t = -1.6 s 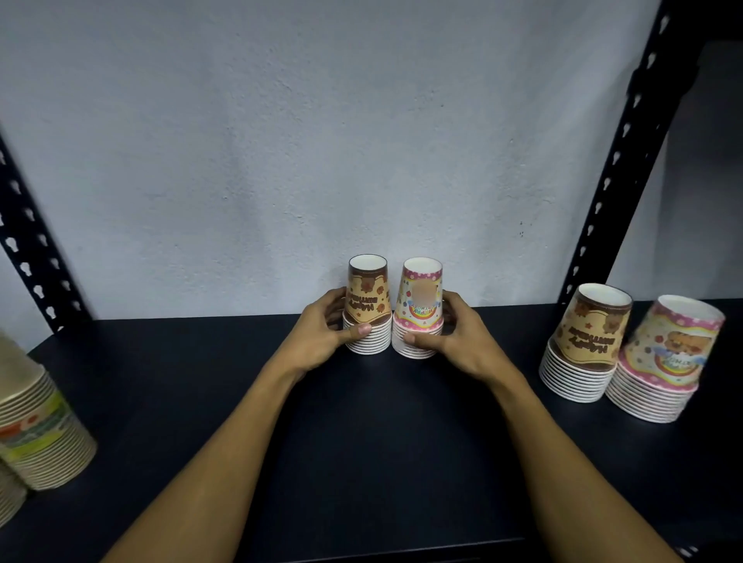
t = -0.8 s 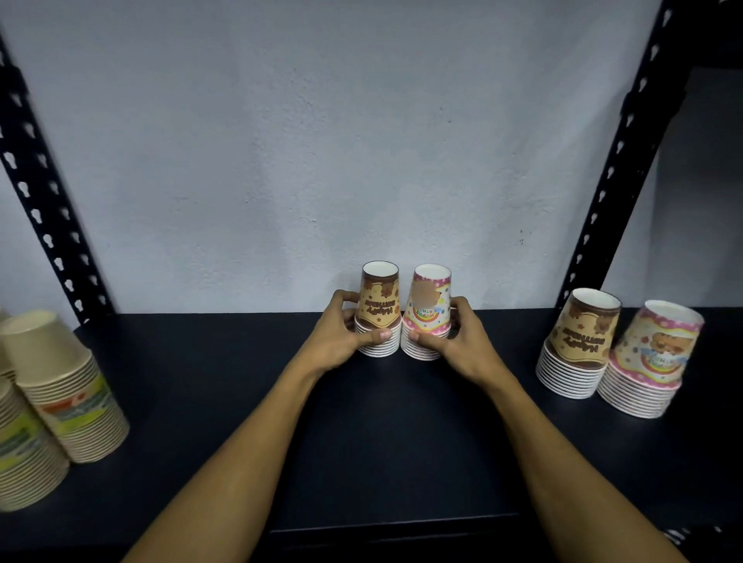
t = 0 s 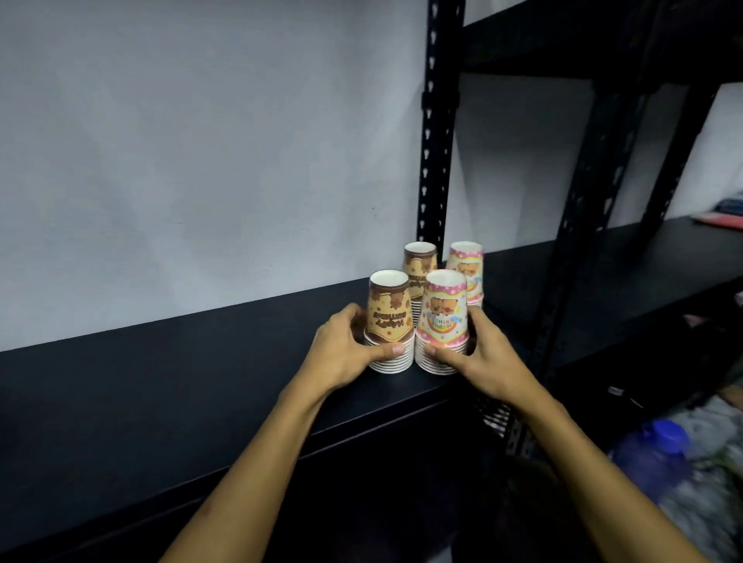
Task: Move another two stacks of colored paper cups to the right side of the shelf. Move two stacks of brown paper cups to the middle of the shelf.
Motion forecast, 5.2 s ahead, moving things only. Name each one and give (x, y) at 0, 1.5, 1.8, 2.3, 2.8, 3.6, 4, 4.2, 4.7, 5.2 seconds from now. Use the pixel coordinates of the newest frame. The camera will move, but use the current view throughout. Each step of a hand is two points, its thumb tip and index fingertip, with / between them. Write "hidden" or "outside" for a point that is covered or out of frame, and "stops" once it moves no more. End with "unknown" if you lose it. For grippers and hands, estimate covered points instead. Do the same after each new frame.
brown birthday-print cup stack: (389, 322) (426, 305) (420, 317) stops
pink rainbow-print cup stack: (443, 322) (479, 305) stops
tan paper cup stack with label: outside outside outside outside outside outside outside outside (110, 361) (194, 324)
tan paper cup stack with label: outside outside outside outside outside outside outside outside (168, 339) (239, 312)
left hand: (405, 350)/(375, 321) (441, 336)/(385, 308) (414, 370)/(376, 345) (251, 423)/(233, 395) (184, 413)/(164, 389) outside outside outside (130, 363)/(85, 336) (220, 350)/(181, 302)
right hand: (427, 350)/(443, 309) (460, 344)/(511, 309) (471, 363)/(508, 343) (299, 419)/(322, 400) (194, 407)/(209, 380) (107, 432)/(122, 396) outside outside (176, 367)/(179, 327) (237, 349)/(246, 307)

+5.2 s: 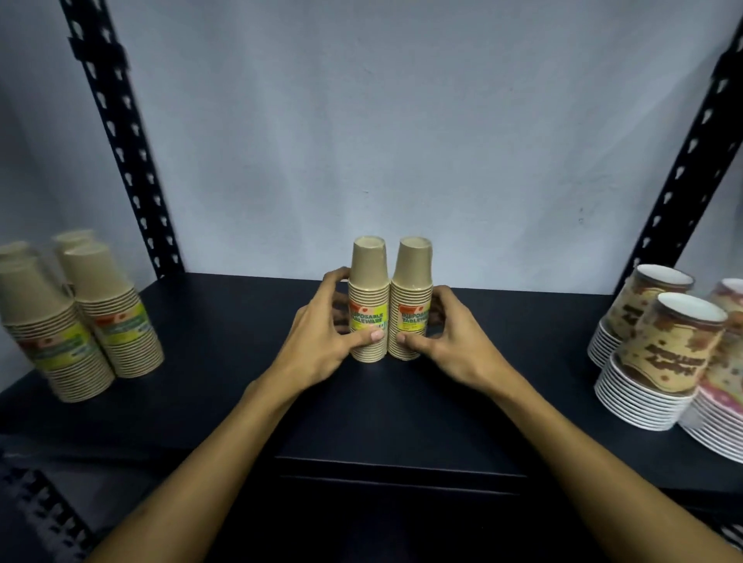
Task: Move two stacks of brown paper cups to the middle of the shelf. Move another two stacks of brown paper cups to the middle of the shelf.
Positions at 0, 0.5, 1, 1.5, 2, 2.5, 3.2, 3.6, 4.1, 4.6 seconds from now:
tan paper cup stack with label: (368, 300) (367, 264) (366, 259) (364, 258) (363, 259) (349, 255) stops
tan paper cup stack with label: (410, 298) (399, 262) (398, 257) (394, 257) (393, 257) (384, 257) stops
tan paper cup stack with label: (52, 331) (52, 331) (52, 331) (52, 331) (52, 331) (52, 331) (52, 331) (43, 336) (164, 335) (356, 323)
tan paper cup stack with label: (115, 311) (115, 311) (115, 311) (115, 311) (115, 311) (115, 311) (115, 311) (113, 315) (218, 323) (402, 322)
left hand: (384, 332)/(358, 272) (387, 299)/(365, 261) (386, 301)/(366, 270) (383, 302)/(363, 266) (382, 312)/(343, 263) (345, 347)/(325, 318) (41, 300)/outside (31, 280)/outside (156, 286)/(139, 271) (367, 279)/(348, 270)
right hand: (398, 337)/(414, 293) (384, 297)/(402, 272) (383, 298)/(401, 274) (384, 303)/(400, 278) (385, 308)/(414, 269) (395, 334)/(415, 319) (128, 330)/(167, 288) (86, 316)/(112, 267) (206, 321)/(221, 273) (398, 323)/(408, 280)

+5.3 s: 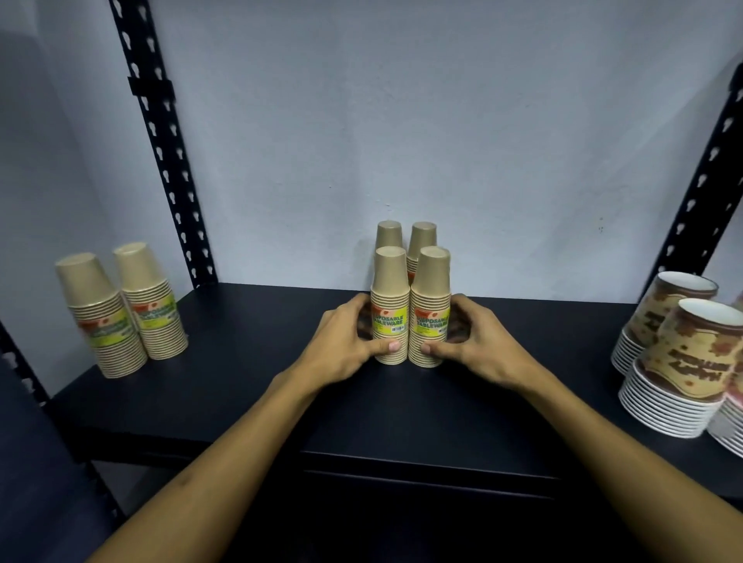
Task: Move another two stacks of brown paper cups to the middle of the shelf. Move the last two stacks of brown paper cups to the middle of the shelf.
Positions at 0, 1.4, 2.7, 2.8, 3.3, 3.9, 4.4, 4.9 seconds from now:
tan paper cup stack with label: (390, 306) (389, 286) (388, 239) stops
tan paper cup stack with label: (430, 308) (422, 283) (412, 243) stops
tan paper cup stack with label: (101, 316) (101, 316) (101, 316) (101, 316) (100, 317) (188, 314) (329, 313) (380, 311)
tan paper cup stack with label: (151, 302) (151, 302) (151, 302) (151, 302) (132, 304) (217, 308) (363, 314) (421, 316)
left hand: (403, 345)/(388, 304) (401, 321)/(380, 304) (263, 378)/(238, 332) (197, 349)/(171, 303) (89, 273)/(29, 255) (182, 311)/(171, 290) (331, 316)/(317, 289) (391, 331)/(368, 284)
right hand: (422, 349)/(428, 309) (415, 328)/(432, 302) (300, 383)/(305, 365) (266, 381)/(274, 363) (136, 306)/(160, 269) (219, 324)/(232, 291) (361, 333)/(374, 295) (417, 337)/(431, 299)

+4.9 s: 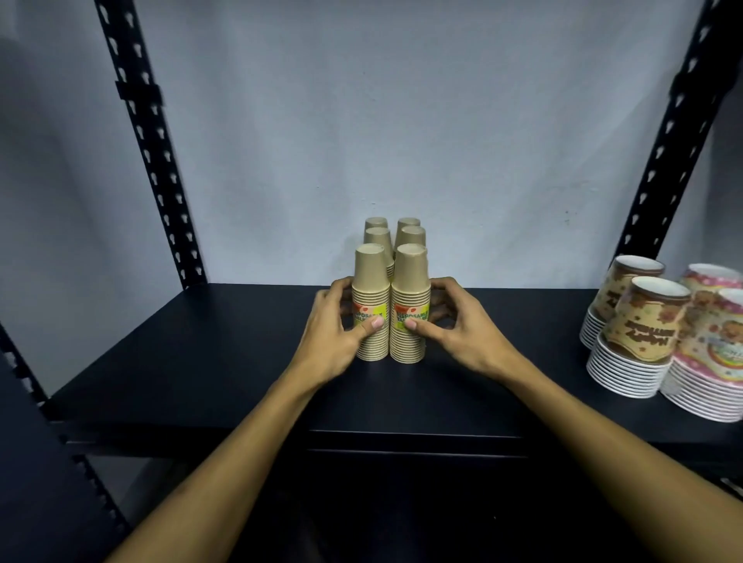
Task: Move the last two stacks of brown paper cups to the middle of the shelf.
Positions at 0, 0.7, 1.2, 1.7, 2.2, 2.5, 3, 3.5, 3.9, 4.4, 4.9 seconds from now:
tan paper cup stack with label: (370, 302) (378, 293) (379, 293) (379, 293) (379, 293) (378, 294) (375, 301) (357, 325) stops
tan paper cup stack with label: (410, 303) (416, 293) (416, 292) (416, 292) (416, 292) (414, 293) (412, 301) (400, 325) stops
left hand: (382, 318)/(359, 276) (393, 308)/(365, 275) (393, 307)/(368, 279) (383, 294)/(360, 285) (348, 225)/(359, 243) (363, 245)/(397, 260) (359, 250)/(393, 264) (342, 269)/(377, 285) (343, 270)/(378, 283) (364, 346)/(337, 304) (371, 365)/(347, 332)
right hand: (406, 322)/(418, 288) (407, 309)/(425, 285) (410, 311)/(422, 289) (435, 283)/(433, 287) (443, 230)/(424, 252) (426, 249)/(392, 259) (422, 257)/(393, 270) (410, 275)/(378, 290) (427, 273)/(392, 285) (415, 338)/(430, 294) (408, 360)/(404, 335)

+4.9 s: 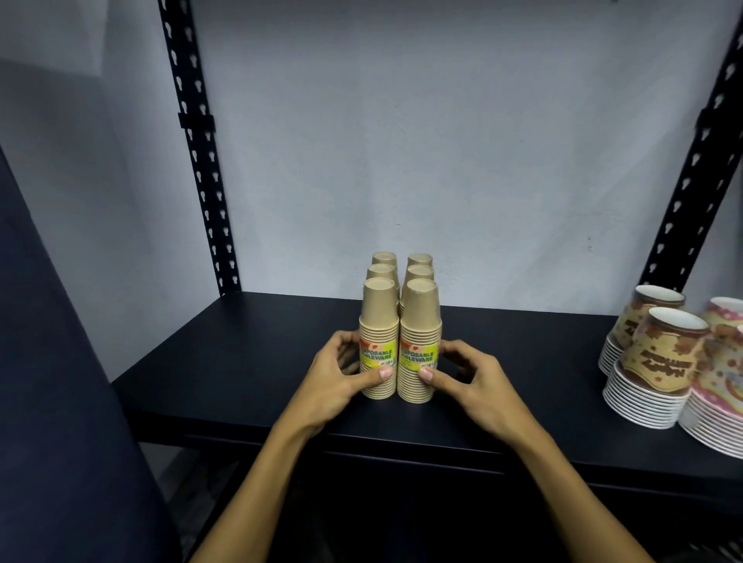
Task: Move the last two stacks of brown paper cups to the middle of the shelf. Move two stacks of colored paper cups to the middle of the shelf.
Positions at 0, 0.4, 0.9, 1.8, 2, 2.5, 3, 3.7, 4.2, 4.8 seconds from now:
brown birthday-print cup stack: (656, 368) (656, 368) (656, 368) (616, 364) (543, 355) (465, 327) (457, 324) stops
pink rainbow-print cup stack: (720, 395) (720, 395) (720, 395) (699, 383) (612, 365) (517, 328) stops
tan paper cup stack with label: (378, 339) (380, 338) (395, 338) stops
left hand: (390, 377)/(369, 344) (397, 380)/(372, 346) (514, 347)/(467, 282) (640, 345)/(636, 310) (568, 334)/(564, 304) (483, 306)/(476, 281) (474, 307)/(467, 282) (468, 307)/(468, 281) stops
right hand: (425, 374)/(422, 351) (426, 374)/(423, 346) (590, 381)/(584, 363) (706, 366)/(728, 315) (620, 349)/(634, 306) (519, 310)/(530, 277) (509, 306)/(516, 266) (504, 306)/(506, 275) stops

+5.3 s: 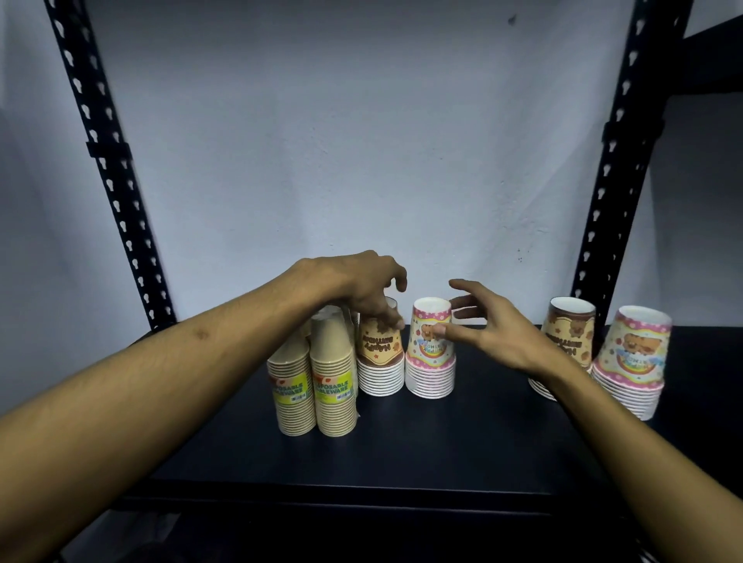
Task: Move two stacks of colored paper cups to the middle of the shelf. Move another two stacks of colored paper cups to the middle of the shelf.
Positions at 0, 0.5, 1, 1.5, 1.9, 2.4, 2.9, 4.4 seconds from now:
brown birthday-print cup stack: (567, 339) (567, 339) (567, 347) (557, 363) (514, 384) (442, 395) (442, 398) (384, 382)
pink rainbow-print cup stack: (632, 360) (632, 360) (637, 360) (627, 368) (594, 397) (515, 405) (510, 403) (443, 384)
left hand: (403, 325)/(404, 288) (561, 362)/(547, 300) (588, 388)/(544, 343) (577, 405)/(534, 359) (534, 433)/(491, 378) (467, 449)/(410, 370) (460, 360)/(452, 330) (398, 356)/(411, 319)
right hand: (435, 329)/(447, 283) (612, 422)/(624, 434) (606, 400)/(649, 366) (593, 401)/(637, 369) (559, 439)/(603, 399) (487, 453)/(521, 397) (508, 373)/(500, 320) (437, 354)/(439, 317)

